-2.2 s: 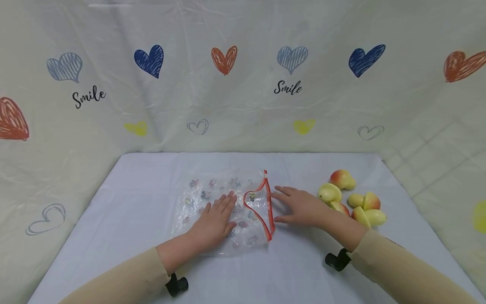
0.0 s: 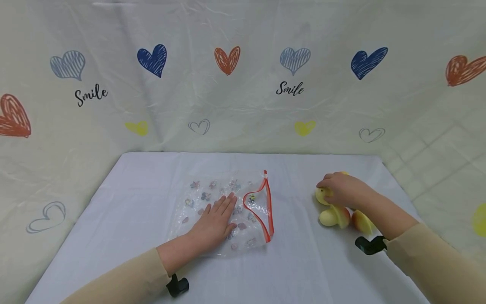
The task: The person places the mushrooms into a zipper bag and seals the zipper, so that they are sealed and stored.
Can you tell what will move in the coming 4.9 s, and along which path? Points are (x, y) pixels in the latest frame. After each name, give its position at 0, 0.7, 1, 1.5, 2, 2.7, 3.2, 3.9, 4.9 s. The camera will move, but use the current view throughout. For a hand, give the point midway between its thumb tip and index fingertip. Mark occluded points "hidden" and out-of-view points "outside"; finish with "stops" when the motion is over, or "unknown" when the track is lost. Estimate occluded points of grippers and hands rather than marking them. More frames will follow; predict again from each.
yellow toy mushroom with red cap: (325, 195) (298, 190) (278, 201) (264, 205) (262, 207) (256, 207) (253, 209) (243, 208) (241, 208)
right hand: (329, 195) (308, 190) (289, 199) (276, 203) (277, 206) (269, 210) (265, 210) (256, 214) (289, 199)

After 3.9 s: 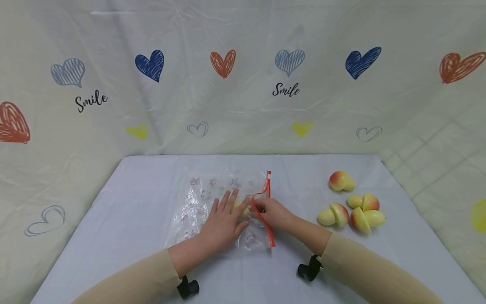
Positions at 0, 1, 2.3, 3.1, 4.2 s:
yellow toy mushroom with red cap: (333, 215) (333, 215) (333, 213) (317, 206) (260, 211)
right hand: (255, 214) (286, 199) (342, 214) (326, 206) (272, 210)

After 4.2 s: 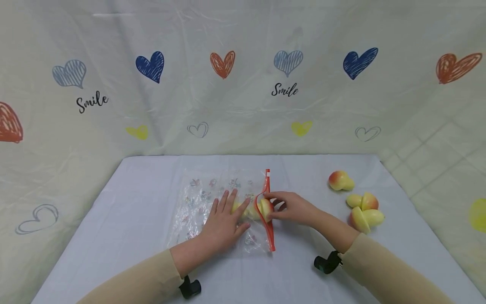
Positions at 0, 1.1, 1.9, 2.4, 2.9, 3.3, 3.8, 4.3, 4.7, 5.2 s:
yellow toy mushroom with red cap: (259, 209) (254, 209) (240, 206) stops
right hand: (271, 209) (265, 207) (260, 211) (266, 208) (286, 197) (313, 190) (355, 196) (380, 209) (383, 214) (383, 218)

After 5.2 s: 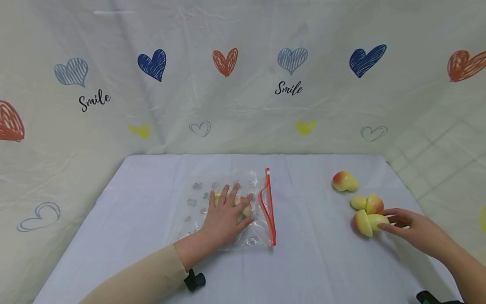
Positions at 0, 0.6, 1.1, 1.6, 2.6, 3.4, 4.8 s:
yellow toy mushroom with red cap: (370, 222) (345, 215) (302, 207) (273, 205) (255, 205) (248, 203) (247, 204)
right hand: (388, 221) (361, 215) (316, 206) (285, 205) (273, 207) (263, 205) (325, 187)

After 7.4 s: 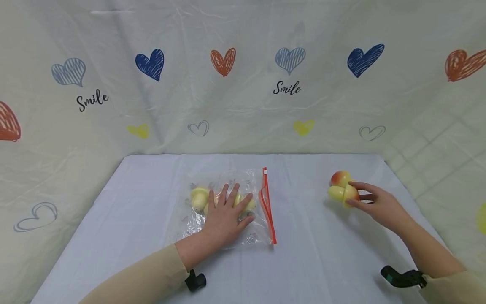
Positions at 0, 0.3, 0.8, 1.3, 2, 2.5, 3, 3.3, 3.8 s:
yellow toy mushroom with red cap: (344, 195) (322, 192) (286, 199) (266, 203) (260, 203) (252, 204) (245, 207) stops
right hand: (355, 193) (333, 191) (295, 197) (276, 202) (274, 201) (270, 202) (269, 204) (272, 203) (284, 198)

